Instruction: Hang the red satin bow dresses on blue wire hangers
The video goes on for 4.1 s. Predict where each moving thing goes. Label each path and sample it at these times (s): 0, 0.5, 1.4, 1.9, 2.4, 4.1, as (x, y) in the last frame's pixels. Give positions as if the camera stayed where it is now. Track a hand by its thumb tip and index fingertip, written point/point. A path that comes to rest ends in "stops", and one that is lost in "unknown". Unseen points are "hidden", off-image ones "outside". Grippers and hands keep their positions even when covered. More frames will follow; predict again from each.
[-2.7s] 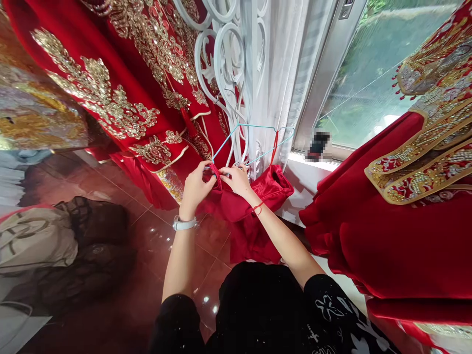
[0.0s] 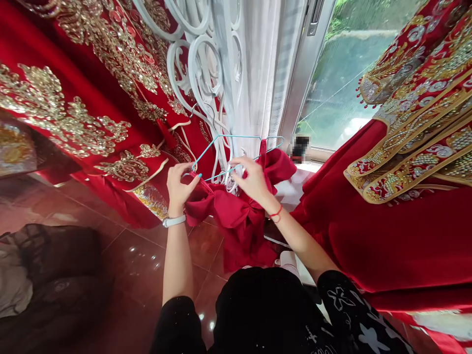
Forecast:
red satin bow dress: (244, 218) (239, 215) (239, 213) (244, 206) (249, 208) (237, 215)
blue wire hanger: (229, 153) (223, 152) (225, 154) (221, 156) (222, 156) (217, 157)
left hand: (198, 175)/(193, 166) (189, 200)/(182, 191) (200, 179)/(191, 161) (262, 164)/(260, 164) (259, 165)/(261, 170) (204, 234)/(204, 232)
right hand: (233, 170)/(224, 158) (193, 183)/(190, 181) (270, 160)/(268, 148) (285, 164)/(286, 167) (269, 144)/(267, 148) unknown

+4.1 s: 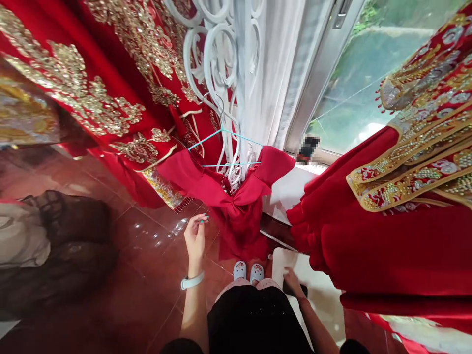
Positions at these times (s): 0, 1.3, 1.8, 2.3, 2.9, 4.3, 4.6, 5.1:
red satin bow dress: (236, 206) (228, 198) (235, 201) (238, 214) (243, 209) (235, 213) (239, 211) (234, 206)
left hand: (203, 220)/(203, 218) (166, 159)/(167, 148) (164, 185)/(162, 175) (181, 192)/(182, 185) (184, 195)/(186, 190) (180, 205)/(183, 199) (181, 194)/(162, 188) (165, 166)/(128, 152)

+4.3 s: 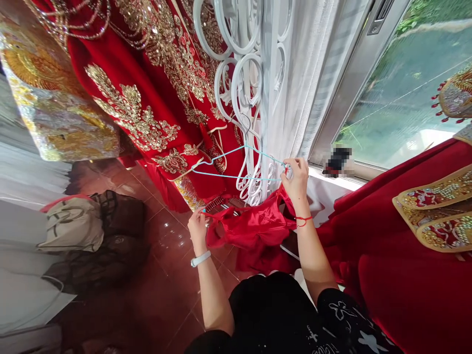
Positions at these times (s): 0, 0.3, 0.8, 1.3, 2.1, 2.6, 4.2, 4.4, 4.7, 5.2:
red satin bow dress: (254, 228) (259, 226) (254, 221) (260, 216) (251, 224) (250, 220) (258, 219) (259, 219) (260, 220) (265, 216)
blue wire hanger: (243, 163) (245, 163) (250, 164) (251, 161) (252, 161) (255, 162) (252, 160) (253, 160) stops
left hand: (203, 214)/(206, 208) (205, 204)/(189, 197) (193, 179)/(165, 165) (206, 201)/(206, 187) (198, 209)/(200, 203) (207, 183)/(212, 176) (220, 180)/(221, 180) (220, 177)/(221, 178) (221, 175)/(222, 175) (223, 175)/(226, 176)
right hand: (285, 173)/(280, 165) (290, 170)/(284, 161) (294, 166)/(286, 157) (295, 159)/(291, 150) (227, 189)/(222, 190) (227, 193)/(222, 192) (289, 192)/(294, 185) (299, 203)/(302, 203) (323, 181)/(321, 182) (307, 158)/(305, 156)

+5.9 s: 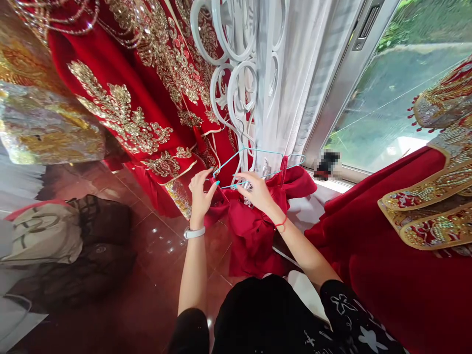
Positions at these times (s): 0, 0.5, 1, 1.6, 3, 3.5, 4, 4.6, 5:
left hand: (216, 182)/(212, 172) (200, 201)/(196, 198) (223, 186)/(221, 176) (224, 178)/(217, 167) (284, 175)/(277, 182) (279, 178)/(276, 182) unknown
right hand: (238, 184)/(232, 175) (213, 188)/(210, 189) (221, 190)/(215, 189) (300, 179)/(305, 167) (302, 163)/(300, 164) (296, 171)/(291, 168) (285, 164)/(278, 166) (305, 189)/(297, 187) (300, 183)/(302, 171)

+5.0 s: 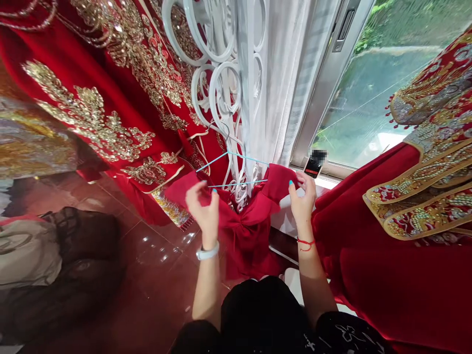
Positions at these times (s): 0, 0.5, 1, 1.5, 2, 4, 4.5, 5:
red satin bow dress: (242, 222) (239, 220) (241, 223) (237, 220) (238, 216) (245, 237) (246, 238) (252, 231)
left hand: (215, 190)/(208, 181) (196, 182)/(192, 173) (188, 183)/(189, 176) (164, 201)/(160, 194) (168, 205)/(172, 195) (194, 214)/(195, 207) (190, 217)/(191, 215) (187, 221)/(190, 215)
right hand: (290, 183)/(292, 171) (272, 171)/(269, 163) (277, 165)/(272, 163) (279, 165)/(269, 160) (280, 157)/(267, 156) unknown

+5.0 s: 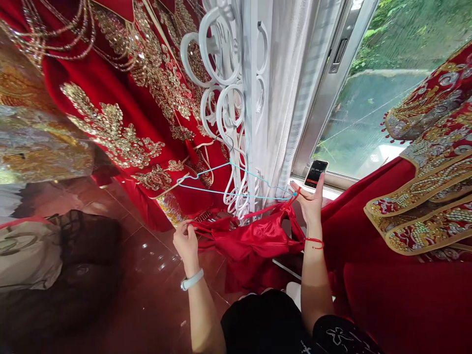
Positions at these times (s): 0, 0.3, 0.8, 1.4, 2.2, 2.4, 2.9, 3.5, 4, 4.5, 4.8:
red satin bow dress: (252, 240) (250, 240) (246, 237) (244, 241) (239, 240) (246, 236) (248, 233) (234, 239) (232, 236) (234, 238) (237, 234)
blue wire hanger: (232, 180) (228, 175) (225, 178) (224, 177) (239, 180) (240, 179) (235, 175) (241, 176) (244, 175) stops
left hand: (189, 227)/(192, 222) (189, 228)/(193, 223) (186, 230)/(188, 230) (192, 228)/(193, 223) (184, 198)/(187, 195) (203, 193)/(206, 194) (219, 238)/(221, 240) (176, 210)/(178, 199) (168, 208)/(172, 198) (210, 201)/(211, 184) (209, 208)/(200, 196)
right hand: (294, 191)/(321, 175) (283, 186)/(303, 164) (264, 178)/(274, 155) (262, 181)/(268, 156) (269, 172)/(272, 180) (271, 172)/(270, 176) (207, 205)/(203, 200) (211, 205)/(210, 207) (213, 204)/(212, 206) (218, 205)/(215, 206) (218, 206)/(216, 208)

